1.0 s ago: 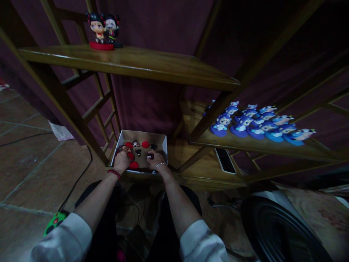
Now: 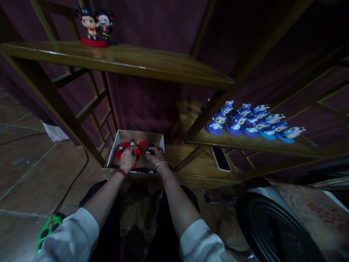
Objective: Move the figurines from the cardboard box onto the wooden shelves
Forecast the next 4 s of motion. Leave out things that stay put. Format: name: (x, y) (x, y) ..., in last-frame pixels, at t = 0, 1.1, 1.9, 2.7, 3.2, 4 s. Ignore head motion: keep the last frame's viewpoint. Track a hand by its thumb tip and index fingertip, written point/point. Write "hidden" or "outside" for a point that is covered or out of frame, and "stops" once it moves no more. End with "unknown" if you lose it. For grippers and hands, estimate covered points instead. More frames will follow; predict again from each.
left hand: (134, 152)/(137, 148) (141, 155)/(142, 150) (138, 152)/(138, 151) stops
right hand: (147, 154)/(148, 149) (148, 150)/(149, 146) (145, 149)/(146, 143) stops

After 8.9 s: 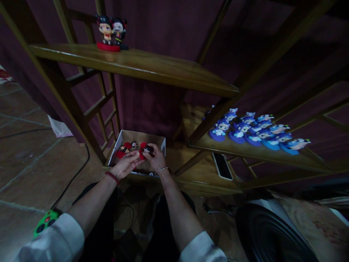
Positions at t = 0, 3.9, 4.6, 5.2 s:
black-robed figurine with hair buns: (148, 151) (147, 160) (146, 159) (135, 153)
round red figurine base: (141, 155) hidden (140, 165) (133, 170)
left hand: (140, 154)/(141, 153) (139, 162)/(145, 155) (146, 173)/(147, 169) (131, 201)/(134, 162)
right hand: (143, 154)/(146, 146) (150, 164)/(145, 156) (145, 169)/(143, 151) (127, 176)/(138, 134)

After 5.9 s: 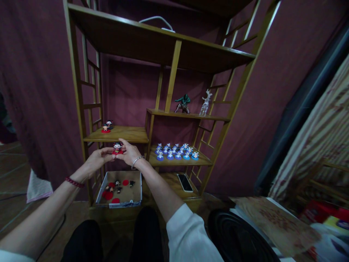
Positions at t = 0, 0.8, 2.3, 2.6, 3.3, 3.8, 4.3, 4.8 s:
black-robed figurine with hair buns: (117, 148) (122, 131) (123, 129) (123, 127) (121, 124) stops
round red figurine base: (117, 153) (122, 135) (124, 133) (123, 132) (121, 129) stops
left hand: (118, 156)/(117, 150) (122, 138)/(121, 133) (119, 133)/(122, 131) (117, 134)/(119, 134) (124, 135)/(120, 132) (125, 132)/(122, 131) stops
right hand: (115, 157)/(118, 139) (119, 139)/(122, 123) (122, 137)/(125, 123) (122, 134)/(124, 123) (119, 131)/(120, 122) stops

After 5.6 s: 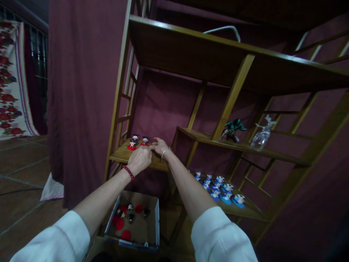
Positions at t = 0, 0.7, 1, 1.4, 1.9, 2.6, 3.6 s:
left hand: (151, 152)/(152, 152) (151, 184)/(161, 172) (149, 198)/(157, 186) (140, 218)/(146, 213) (133, 238)/(140, 234) (123, 227)/(124, 229) (126, 228)/(126, 229)
right hand: (149, 147)/(153, 138) (155, 161)/(152, 157) (154, 180)/(148, 176) (146, 202)/(141, 200) (139, 223)/(134, 222) (143, 213)/(143, 206) (143, 221)/(140, 214)

